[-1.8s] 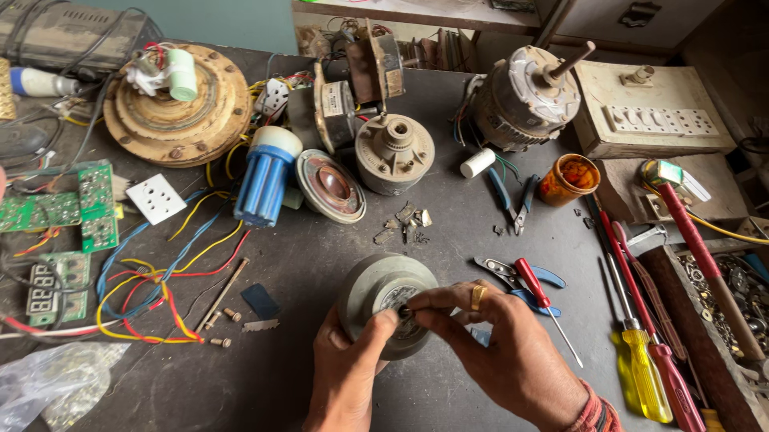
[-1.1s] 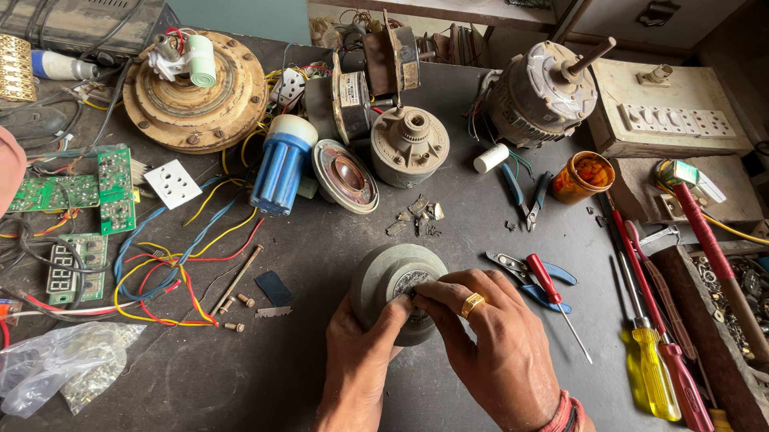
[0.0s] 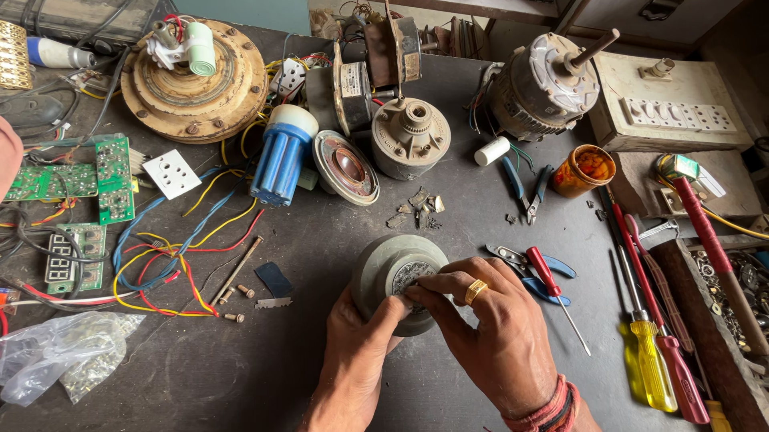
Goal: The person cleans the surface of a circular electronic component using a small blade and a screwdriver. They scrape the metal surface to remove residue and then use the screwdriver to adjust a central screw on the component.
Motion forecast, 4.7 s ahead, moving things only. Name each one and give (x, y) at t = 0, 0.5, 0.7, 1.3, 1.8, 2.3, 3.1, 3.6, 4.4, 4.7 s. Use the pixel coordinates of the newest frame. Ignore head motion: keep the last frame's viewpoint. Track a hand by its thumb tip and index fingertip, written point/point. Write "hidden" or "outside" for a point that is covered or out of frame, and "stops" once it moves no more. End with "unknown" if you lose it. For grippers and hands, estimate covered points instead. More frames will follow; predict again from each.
round grey metal speaker driver housing: (400, 284) (401, 284) (400, 280) (403, 270) (404, 268) (404, 269) (401, 267) (404, 270) stops
small dark screw: (413, 284) (411, 286) (412, 283) (413, 274) (414, 267) (414, 268) (413, 269) hidden hidden hidden
left hand: (404, 298)/(394, 277) (398, 293)/(395, 276) (399, 289)/(396, 277) (399, 271)/(399, 257) (401, 273)/(400, 257) (403, 274)/(400, 259) (399, 273)/(396, 257) (403, 277)/(397, 262) stops
right hand: (423, 306)/(422, 282) (426, 305)/(419, 282) (430, 304)/(419, 280) (425, 284)/(421, 267) (433, 283)/(421, 263) (426, 283)/(422, 267) (429, 284)/(420, 265) (424, 282)/(428, 270) (421, 285)/(431, 275) (424, 286)/(425, 273)

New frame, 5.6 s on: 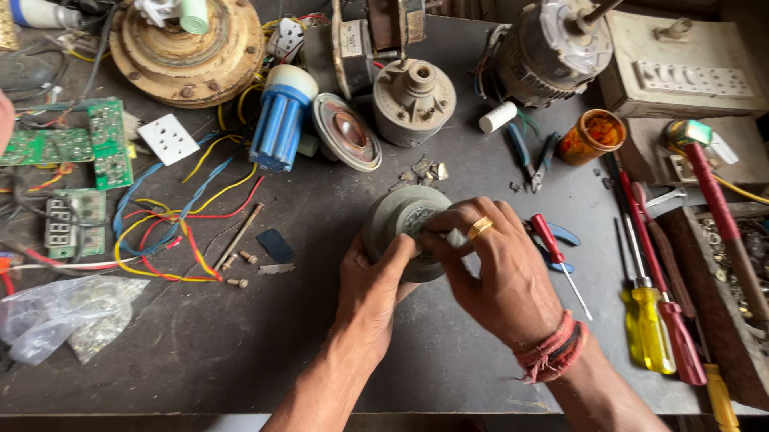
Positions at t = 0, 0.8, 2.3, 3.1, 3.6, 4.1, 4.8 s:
right hand: (436, 248)/(432, 228) (434, 245)/(438, 229) (440, 244)/(434, 232) (439, 244)/(434, 230) (434, 245)/(433, 227) (432, 246)/(430, 231) (432, 255)/(439, 214)

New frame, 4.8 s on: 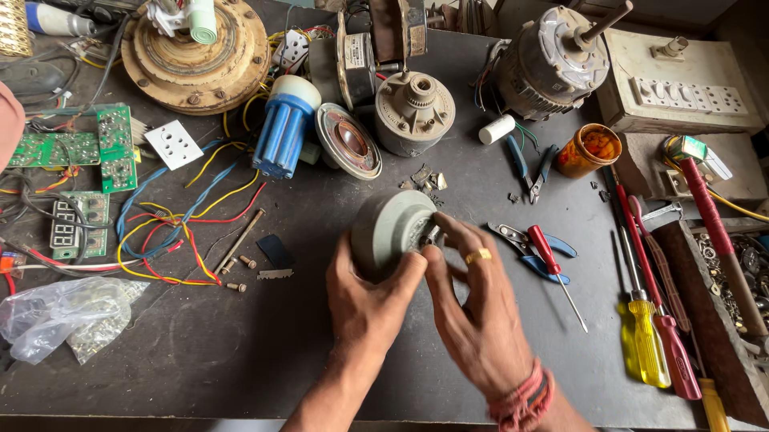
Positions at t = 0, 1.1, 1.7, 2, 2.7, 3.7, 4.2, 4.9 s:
round grey metal speaker driver housing: (395, 235) (451, 267) (445, 263) (443, 263) (447, 262) (439, 258) stops
left hand: (421, 252)/(390, 229) (430, 252)/(431, 242) (436, 247)/(419, 229) (434, 247)/(425, 233) (440, 254)/(428, 235) (433, 250)/(420, 232) (428, 246)/(416, 231) (416, 238)/(409, 234)
right hand: (429, 261)/(437, 221) (525, 240)/(456, 227) (479, 231)/(443, 224) (480, 230)/(438, 227) (492, 220)/(443, 222) (478, 236)/(443, 224) (479, 237)/(440, 231) (477, 243)/(437, 236)

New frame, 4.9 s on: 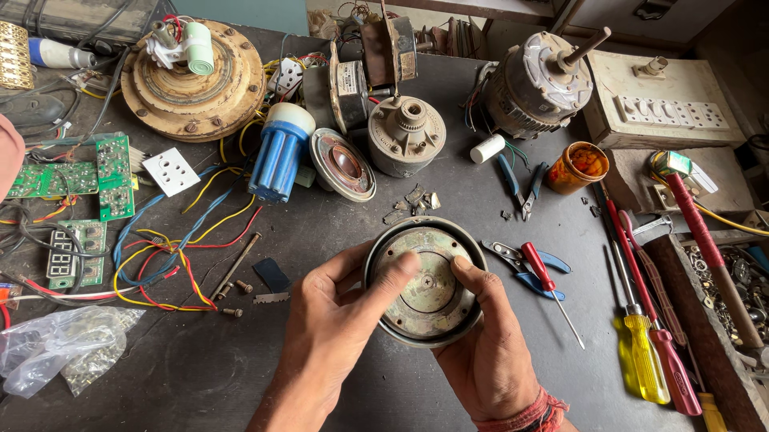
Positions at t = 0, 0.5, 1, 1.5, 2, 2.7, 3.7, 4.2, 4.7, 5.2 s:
round grey metal speaker driver housing: (425, 281) (425, 282) (424, 280) (395, 301) (351, 331) stops
left hand: (406, 261)/(401, 255) (395, 246)/(396, 245) (400, 244)/(396, 246) (322, 244)/(383, 274) (316, 248)/(366, 275) (340, 244)/(373, 287) stops
right hand: (468, 265)/(429, 257) (464, 265)/(433, 259) (463, 266)/(433, 258) (388, 326)/(413, 262) (432, 301)/(404, 270) (386, 346)/(391, 305) (387, 357)/(375, 329) (368, 345)/(386, 311) (356, 333)/(387, 325) (366, 325)/(386, 324)

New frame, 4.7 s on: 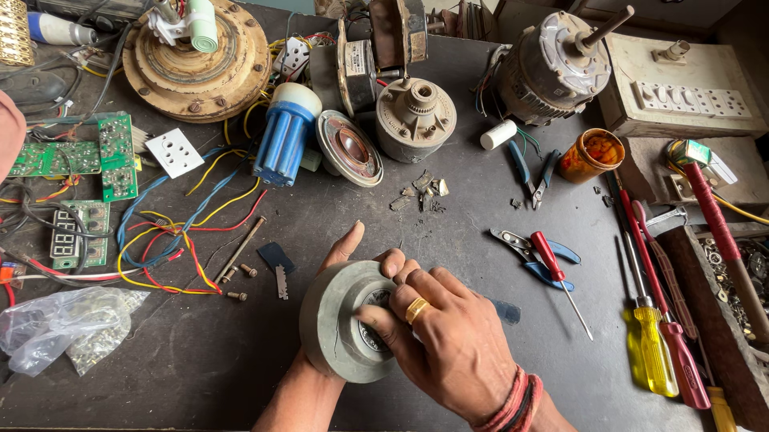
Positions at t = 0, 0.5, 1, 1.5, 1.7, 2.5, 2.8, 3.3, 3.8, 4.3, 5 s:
small dark screw: hidden hidden hidden hidden hidden hidden hidden (417, 299) (418, 327) (433, 278) hidden
left hand: (349, 226)/(382, 276) (350, 226)/(381, 274) (352, 227)/(384, 274) (353, 226)/(385, 274) (355, 228)/(387, 274) (349, 228)/(383, 271) (348, 226)/(380, 275) (345, 226)/(376, 291) (347, 226)/(383, 287) (347, 231)/(371, 278) (354, 233)/(376, 281)
right hand: (364, 321)/(395, 314) (374, 313)/(394, 313) (375, 329)/(402, 328) (369, 318)/(399, 323) (377, 311)/(399, 316) (393, 341)/(383, 299) (421, 328)/(410, 303) (435, 317)/(423, 302) (427, 356)/(415, 332) (436, 299)/(428, 278) (332, 394)/(323, 387)

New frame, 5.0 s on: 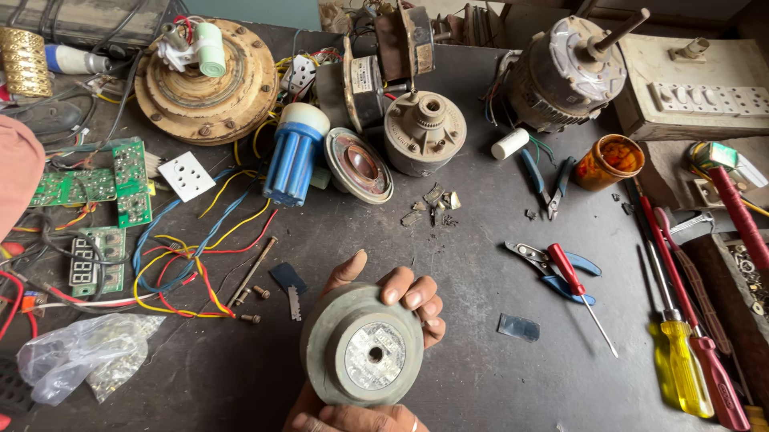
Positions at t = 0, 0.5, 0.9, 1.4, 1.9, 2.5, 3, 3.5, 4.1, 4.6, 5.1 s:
left hand: (355, 249)/(378, 299) (351, 247)/(412, 270) (355, 254)/(400, 264) (357, 256)/(384, 274) (346, 255)/(368, 282) (346, 257)/(371, 286) (347, 256)/(374, 286) (351, 256)/(379, 286) stops
right hand: (339, 413)/(330, 406) (333, 416)/(326, 414) (332, 413)/(328, 417) (333, 418)/(331, 426) (401, 370)/(406, 358) (384, 369)/(386, 343) (381, 366)/(375, 348) (394, 363)/(392, 338) (396, 362)/(396, 340) (391, 362)/(396, 340) (382, 357)/(396, 337)

